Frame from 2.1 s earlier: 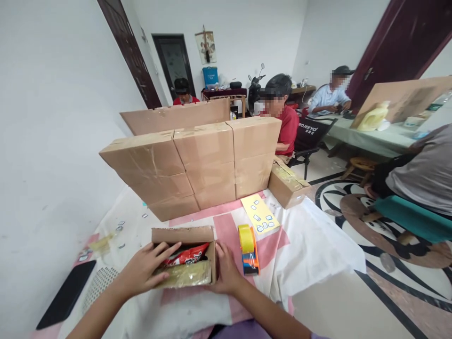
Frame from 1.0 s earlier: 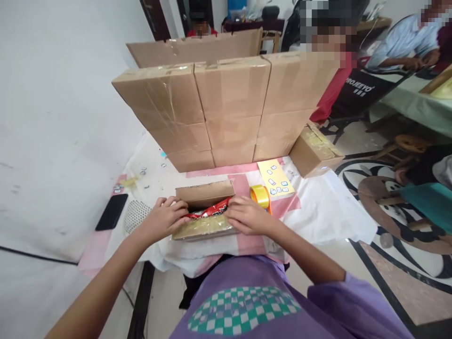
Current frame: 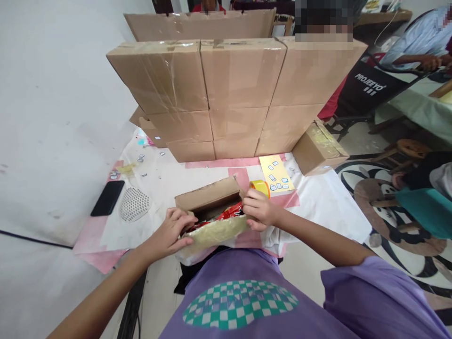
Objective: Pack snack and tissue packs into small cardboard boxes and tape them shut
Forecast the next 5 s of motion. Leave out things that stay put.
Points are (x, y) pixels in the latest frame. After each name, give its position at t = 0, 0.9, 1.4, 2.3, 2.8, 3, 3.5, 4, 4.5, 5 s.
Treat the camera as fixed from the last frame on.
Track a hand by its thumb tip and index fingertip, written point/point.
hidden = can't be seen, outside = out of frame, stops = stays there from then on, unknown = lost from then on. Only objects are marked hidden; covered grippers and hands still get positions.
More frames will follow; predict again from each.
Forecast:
small taped cardboard box: (212, 217) (217, 206) (220, 212) (213, 197) stops
red snack packet: (220, 215) (219, 203) hidden hidden hidden hidden hidden hidden hidden hidden
orange and blue tape dispenser with yellow roll: (260, 191) (260, 191) (259, 198) (266, 217) (280, 211) (282, 214) (269, 227) (266, 213) (262, 201) (262, 200)
left hand: (192, 236)/(194, 224) (190, 232)/(191, 222) (216, 229)/(217, 211) (265, 239)/(265, 250) (263, 243)/(258, 259) (264, 244)/(256, 260) (263, 258)/(264, 267) (235, 245)/(235, 251) (227, 227)/(227, 224) (223, 230)/(226, 215)
right hand: (246, 223)/(245, 219) (252, 203)/(246, 185) (260, 204)/(256, 192) (281, 218)/(263, 226) (310, 198)/(295, 210) (314, 203)/(297, 208) (289, 211)/(279, 213) unknown

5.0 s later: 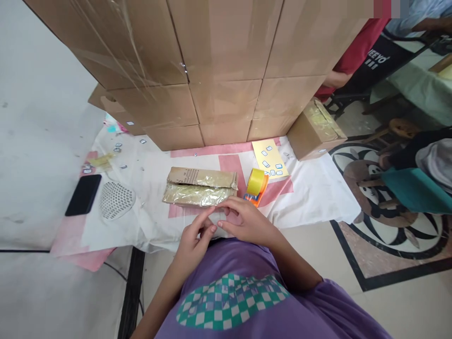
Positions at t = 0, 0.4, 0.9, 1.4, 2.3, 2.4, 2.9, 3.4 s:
strip of clear tape: (215, 217) (218, 221) (193, 189) (200, 186) hidden hidden hidden hidden
left hand: (213, 224)/(216, 207) (215, 230)/(223, 210) (187, 211)/(186, 195) (193, 210)/(195, 194) (194, 214)/(191, 204) (190, 214)/(185, 204) (179, 213)/(163, 201) (174, 200)/(154, 186)
right hand: (218, 222)/(214, 213) (217, 229)/(220, 232) (198, 183)/(199, 188) (204, 181)/(209, 164) (295, 187)/(292, 188) (292, 181)/(289, 179) (282, 174)/(277, 172) (287, 172)/(281, 171)

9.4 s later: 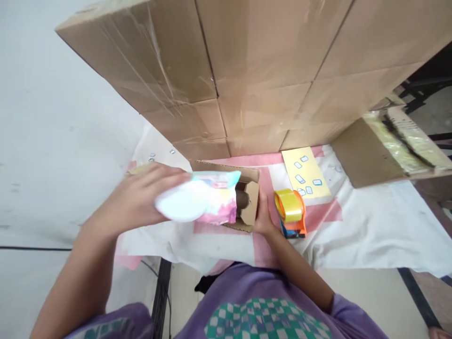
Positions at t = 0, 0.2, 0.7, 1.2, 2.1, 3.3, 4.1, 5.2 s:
orange and blue tape dispenser with yellow roll: (291, 213) (291, 213) (291, 213) (291, 213) (283, 225) (300, 223) (299, 230) (290, 210)
small taped cardboard box: (230, 198) (215, 201) (217, 194) (223, 199) (222, 203) stops
pink and teal tissue pack: (201, 198) (219, 203) (224, 199) hidden hidden hidden hidden hidden
strip of clear tape: hidden hidden hidden hidden hidden (286, 257) (285, 270) (246, 231)
left hand: (180, 200)/(184, 172) (203, 206)/(220, 190) (162, 212)/(177, 176) (209, 205)/(204, 185) (251, 242)/(246, 228) (289, 254)/(281, 268) (283, 267)/(280, 279) (237, 241)/(234, 225)
right hand: (235, 222)/(258, 186) (235, 227)/(258, 190) (242, 226)/(244, 205) (255, 201)/(247, 184) (294, 230)/(279, 213) (301, 222)/(299, 212) (314, 210)/(301, 209) (257, 243)/(256, 230)

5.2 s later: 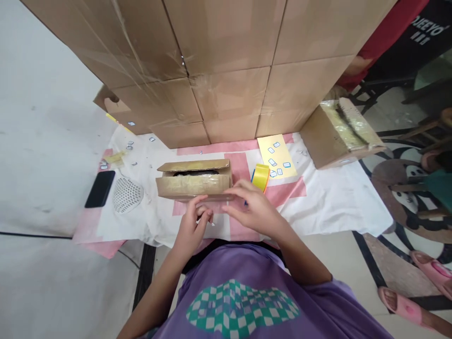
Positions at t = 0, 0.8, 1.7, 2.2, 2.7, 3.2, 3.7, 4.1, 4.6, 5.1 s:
strip of clear tape: (216, 201) (197, 178) hidden hidden hidden hidden hidden hidden hidden hidden
small blue-edged white sticker: hidden hidden hidden hidden hidden hidden (279, 155) (242, 195) (226, 189) (226, 186)
left hand: (209, 211)/(207, 199) (194, 186)/(194, 180) (199, 195)/(203, 180) (200, 194)/(204, 179) (200, 195)/(205, 182) (200, 193)/(205, 180) (200, 194)/(204, 181) (190, 198)/(193, 187) stops
right hand: (224, 206)/(224, 197) (202, 170)/(204, 176) (270, 149)/(267, 148) (274, 162)/(269, 158) (273, 151)/(267, 152) (276, 154)/(269, 154) (279, 155)/(278, 156) (239, 196)/(242, 197) (230, 188)/(225, 190) (228, 192)/(223, 184)

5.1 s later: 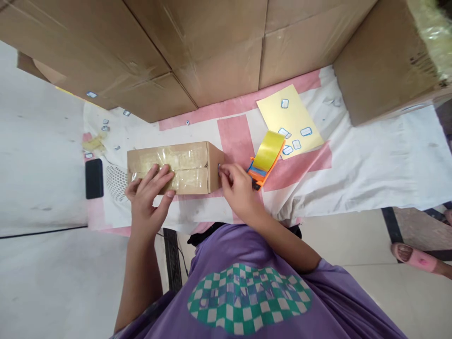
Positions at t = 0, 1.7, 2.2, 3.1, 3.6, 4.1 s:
small taped cardboard box: (175, 169) (412, 117) (402, 75) stops
small open cardboard box: (60, 79) (60, 79) (47, 66) (111, 190) (176, 160) (184, 168)
yellow snack box: (52, 82) (52, 82) (52, 82) (52, 82) (52, 82) (57, 73)
left hand: (173, 189)/(175, 175) (143, 173)/(145, 174) (61, 57)/(29, 36) (38, 228)/(35, 236) (102, 153)/(119, 140) (52, 73)/(53, 76)
right hand: (223, 174)/(217, 166) (390, 155)/outside unknown

